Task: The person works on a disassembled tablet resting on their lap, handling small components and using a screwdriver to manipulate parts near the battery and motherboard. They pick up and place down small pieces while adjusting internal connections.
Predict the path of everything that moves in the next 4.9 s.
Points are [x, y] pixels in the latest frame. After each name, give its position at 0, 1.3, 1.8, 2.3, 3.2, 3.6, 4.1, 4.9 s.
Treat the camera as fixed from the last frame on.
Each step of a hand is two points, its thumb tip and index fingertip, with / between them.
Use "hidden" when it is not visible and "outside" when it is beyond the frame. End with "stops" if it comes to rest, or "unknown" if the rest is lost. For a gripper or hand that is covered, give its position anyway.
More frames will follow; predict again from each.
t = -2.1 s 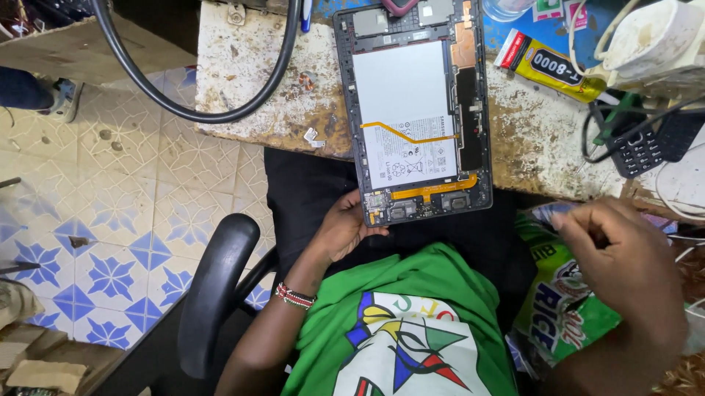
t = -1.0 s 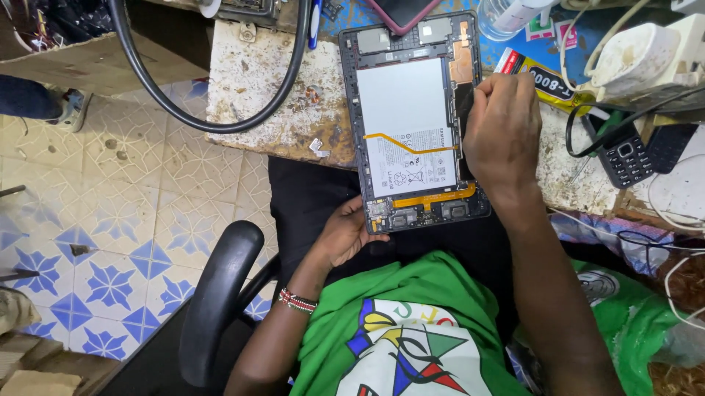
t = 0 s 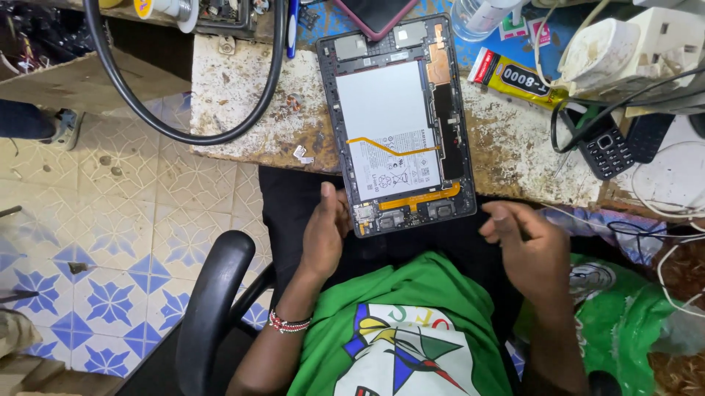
opened tablet with white battery: [397, 126] [393, 153] [399, 148] stops
small silver metal bracket: [300, 152] [300, 152] [300, 152] [302, 151] [323, 173] [306, 171] [303, 174] [354, 222]
small green-backed metal plate: [306, 161] [306, 161] [306, 161] [306, 161] [310, 178] [313, 187] [305, 177] [290, 156]
left hand: [321, 192]/[358, 218] [333, 202]/[350, 226] [330, 178]/[351, 219] [290, 159]/[289, 137] [314, 191]/[309, 168] [290, 188]/[294, 169] [287, 195]/[286, 173] [319, 239]/[340, 224]
right hand: [498, 205]/[486, 211] [464, 62]/[469, 75] [535, 205]/[502, 176] [528, 243]/[503, 197] [329, 178]/[321, 177] [320, 182]/[316, 184] [314, 138]/[318, 133] [343, 241]/[337, 215]

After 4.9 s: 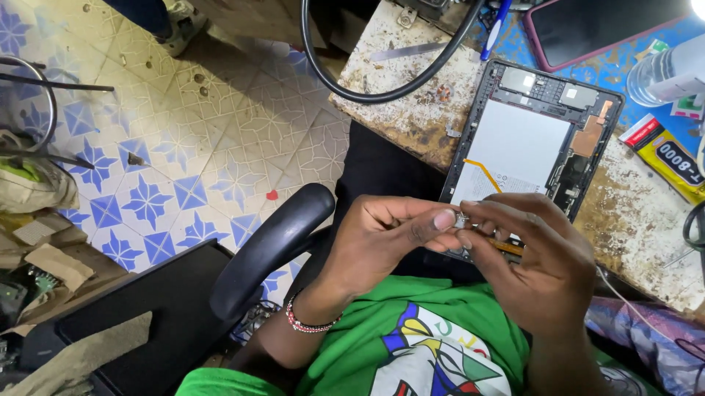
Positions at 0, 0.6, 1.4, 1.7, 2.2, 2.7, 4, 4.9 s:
small silver metal bracket: [459, 219] [524, 235] [588, 268] [585, 281] [586, 285] [549, 290] [588, 293] [534, 286]
small green-backed metal plate: [453, 133] [452, 133] [441, 175] [467, 205] [463, 195] [494, 234] hidden [486, 264]
left hand: [449, 217]/[462, 214] [444, 144]/[449, 118] [436, 181]/[441, 166] [465, 217]/[473, 196] [456, 207]/[464, 188] [486, 239]/[499, 228] [473, 232]/[481, 225] [505, 276]/[511, 267]
right hand: [460, 230]/[473, 203] [524, 248]/[535, 226] [582, 273]/[602, 259] [582, 282]/[600, 272] [584, 282]/[599, 274] [548, 288]/[567, 278] [588, 293]/[600, 291] [534, 279]/[551, 273]

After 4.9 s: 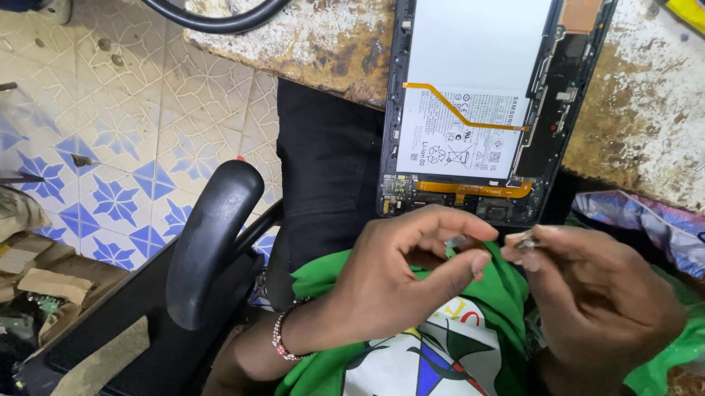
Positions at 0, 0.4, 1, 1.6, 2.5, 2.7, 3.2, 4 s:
small silver metal bracket: [527, 242] [501, 259] [496, 261] hidden hidden hidden hidden hidden
small green-backed metal plate: [454, 244] [449, 247] [440, 250] hidden hidden [342, 57] stops
left hand: [482, 258]/[490, 238] [489, 267]/[499, 252] [489, 279]/[503, 248] [355, 82]/[347, 86] [333, 43]/[329, 12] outside outside outside
right hand: [525, 237]/[547, 228] [501, 260]/[523, 246] [503, 257]/[514, 253] [633, 143]/[624, 133] [638, 87]/[623, 90] [641, 84]/[621, 91] [650, 83]/[629, 86] [653, 88]/[630, 89]

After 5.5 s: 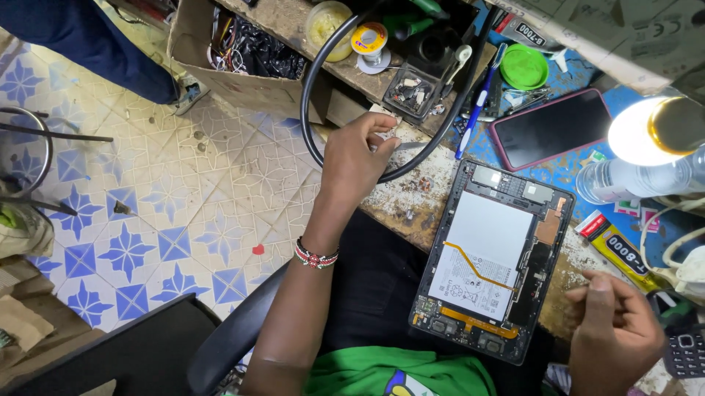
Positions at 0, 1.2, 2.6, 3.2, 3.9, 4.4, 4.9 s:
small black component: hidden [480, 125] [521, 267] [588, 283] [596, 292] stops
left hand: [398, 140]/[394, 126] [390, 139]/[394, 134] [394, 145]/[399, 138] [403, 145]/[406, 140] [399, 143]/[401, 135] stops
right hand: [603, 277]/[585, 272] [488, 128]/[485, 130] [531, 272]/[513, 251] [587, 294]/[595, 275] outside outside outside

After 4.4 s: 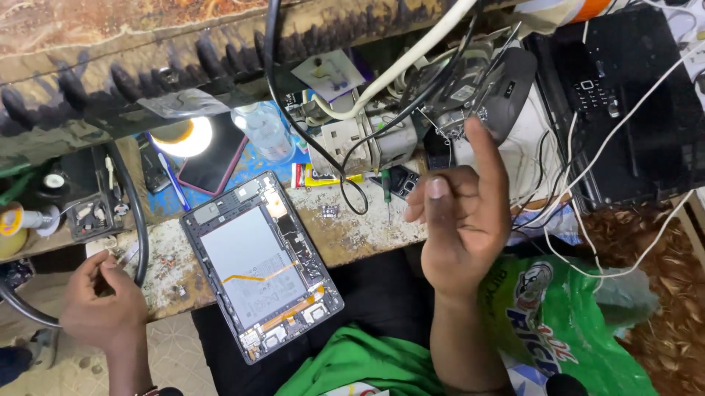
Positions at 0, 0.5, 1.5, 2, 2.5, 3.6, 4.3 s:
opened tablet with white battery: [261, 267] [261, 267] [261, 267] [261, 267] [261, 267] [276, 249] [270, 247]
left hand: [102, 263]/[104, 253] [103, 265]/[105, 255] [103, 267]/[104, 253] [103, 266]/[105, 254] [89, 272]/[93, 264] [251, 331]/[255, 305] [228, 314]/[247, 292]
right hand: [437, 185]/[475, 131] [493, 151]/[502, 115] [476, 138]/[491, 114] unknown

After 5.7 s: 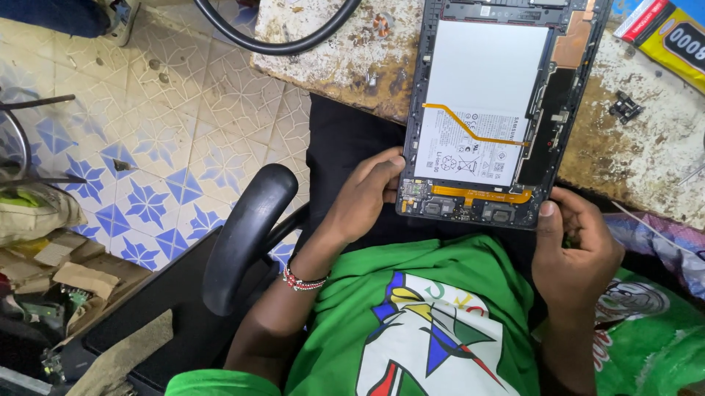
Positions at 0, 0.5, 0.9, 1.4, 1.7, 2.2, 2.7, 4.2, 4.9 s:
green-handled screwdriver: outside outside outside outside outside outside outside [609, 223] [613, 218]
left hand: [401, 161]/[418, 173] [416, 182]/[425, 179] [430, 174]/[435, 183] [432, 170]/[437, 179] [434, 170]/[437, 178] [441, 176]/[444, 180] [413, 171]/[420, 151] [454, 216]/[450, 225] [453, 216]/[453, 223]
right hand: [551, 205]/[556, 190] [560, 198]/[546, 189] [546, 193]/[530, 184] [545, 191]/[529, 181] [553, 191]/[557, 195] [586, 178]/[595, 168] outside/[699, 196] [606, 232]/[631, 222] [607, 236]/[629, 217]

